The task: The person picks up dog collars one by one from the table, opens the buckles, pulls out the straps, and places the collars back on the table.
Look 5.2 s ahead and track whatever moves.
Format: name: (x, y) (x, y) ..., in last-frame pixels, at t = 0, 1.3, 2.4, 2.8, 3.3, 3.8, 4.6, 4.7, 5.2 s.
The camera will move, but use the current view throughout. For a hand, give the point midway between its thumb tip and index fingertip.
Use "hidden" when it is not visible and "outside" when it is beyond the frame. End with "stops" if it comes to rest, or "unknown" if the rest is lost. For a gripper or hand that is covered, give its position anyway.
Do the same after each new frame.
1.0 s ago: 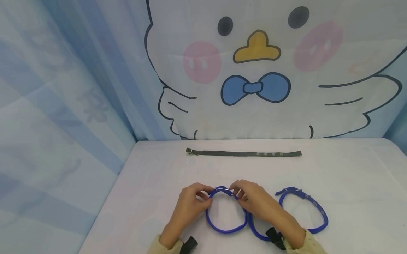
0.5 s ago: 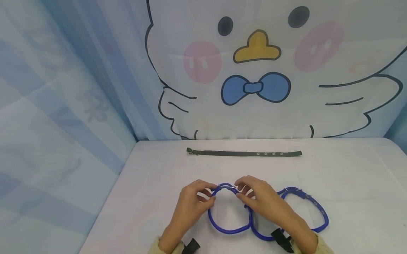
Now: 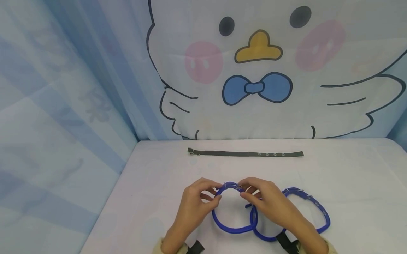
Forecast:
blue dog collar: (237, 231) (243, 226) (251, 231) (252, 232) (254, 233) (249, 223) (242, 214) stops
left hand: (223, 190) (232, 191) (237, 191) (238, 191) (237, 192) (237, 194) (238, 190) (238, 190) (239, 194)
right hand: (239, 189) (238, 186) (244, 179) (245, 177) (247, 176) (243, 180) (245, 180) (244, 180) (241, 183)

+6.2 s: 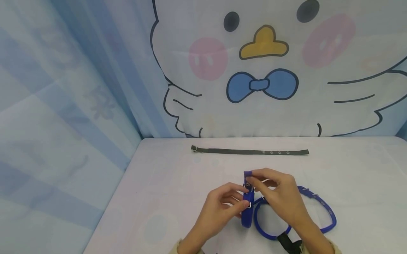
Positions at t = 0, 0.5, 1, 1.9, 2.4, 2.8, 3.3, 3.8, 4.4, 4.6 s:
blue dog collar: (247, 219) (248, 217) (251, 213) (255, 212) (256, 209) (258, 207) (259, 206) (258, 202) (255, 204) (256, 210)
left hand: (249, 196) (245, 191) (241, 187) (237, 186) (235, 185) (235, 188) (236, 186) (233, 182) (223, 173) (224, 174)
right hand: (249, 177) (247, 180) (253, 176) (261, 172) (265, 169) (269, 168) (271, 167) (278, 166) (281, 165) (283, 166)

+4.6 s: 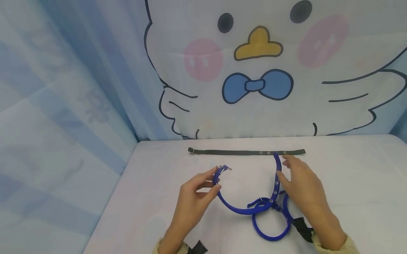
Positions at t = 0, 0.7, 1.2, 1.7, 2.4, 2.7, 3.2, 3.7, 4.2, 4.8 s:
blue dog collar: (253, 211) (246, 208) (243, 207) (237, 201) (215, 183) (217, 181) (249, 204) (242, 190) (249, 186) (246, 182)
left hand: (221, 176) (223, 174) (222, 174) (219, 173) (208, 170) (207, 167) (205, 167) (196, 165) (187, 164) (181, 164)
right hand: (280, 166) (221, 180) (220, 189) (220, 190) (216, 185) (219, 184) (227, 190) (243, 192) (263, 193) (288, 191)

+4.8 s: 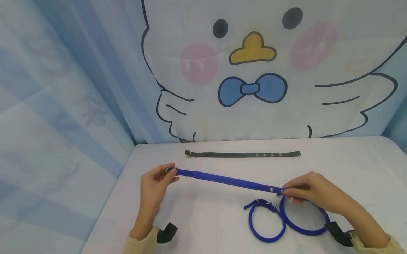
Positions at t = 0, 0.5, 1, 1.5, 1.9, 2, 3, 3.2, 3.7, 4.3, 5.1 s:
blue dog collar: (242, 183) (242, 181) (243, 178) (243, 170) (244, 165) stops
left hand: (177, 166) (176, 167) (176, 167) (179, 162) (183, 158) (184, 158) (188, 160) (189, 161) (189, 160) (186, 157) (197, 161)
right hand: (283, 192) (299, 188) (308, 181) (305, 170) (301, 163) (300, 163) (296, 163) (297, 164) (298, 164) (302, 159) (291, 165)

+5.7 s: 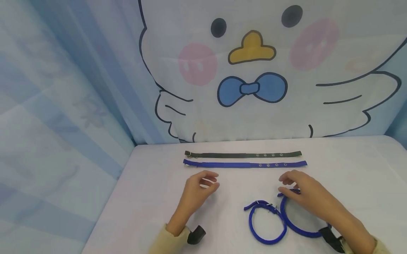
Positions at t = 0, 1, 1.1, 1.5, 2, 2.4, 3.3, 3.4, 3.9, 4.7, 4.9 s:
small blue dog collar: (268, 242) (268, 244) (268, 244) (266, 243) (257, 233) (252, 225) (244, 225) (244, 225) (248, 227) (249, 236) (248, 238)
left hand: (220, 179) (254, 211) (254, 212) (252, 212) (244, 200) (239, 189) (235, 186) (236, 186) (239, 190) (238, 192) (238, 194)
right hand: (279, 186) (267, 210) (267, 211) (267, 209) (262, 201) (256, 193) (240, 186) (238, 185) (241, 188) (242, 188) (240, 192)

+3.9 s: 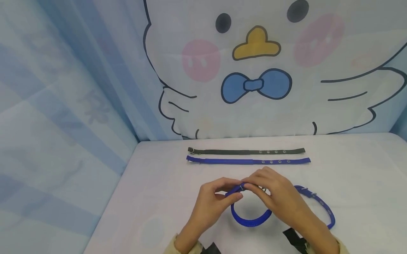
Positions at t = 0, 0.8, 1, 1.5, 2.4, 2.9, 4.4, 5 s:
small blue dog collar: (251, 223) (252, 232) (251, 233) (255, 232) (256, 233) (256, 232) (249, 208) (248, 210)
left hand: (243, 186) (242, 189) (242, 191) (243, 192) (246, 193) (248, 192) (245, 190) (249, 193)
right hand: (245, 184) (245, 185) (244, 189) (250, 182) (249, 183) (251, 180) (247, 181) (248, 178)

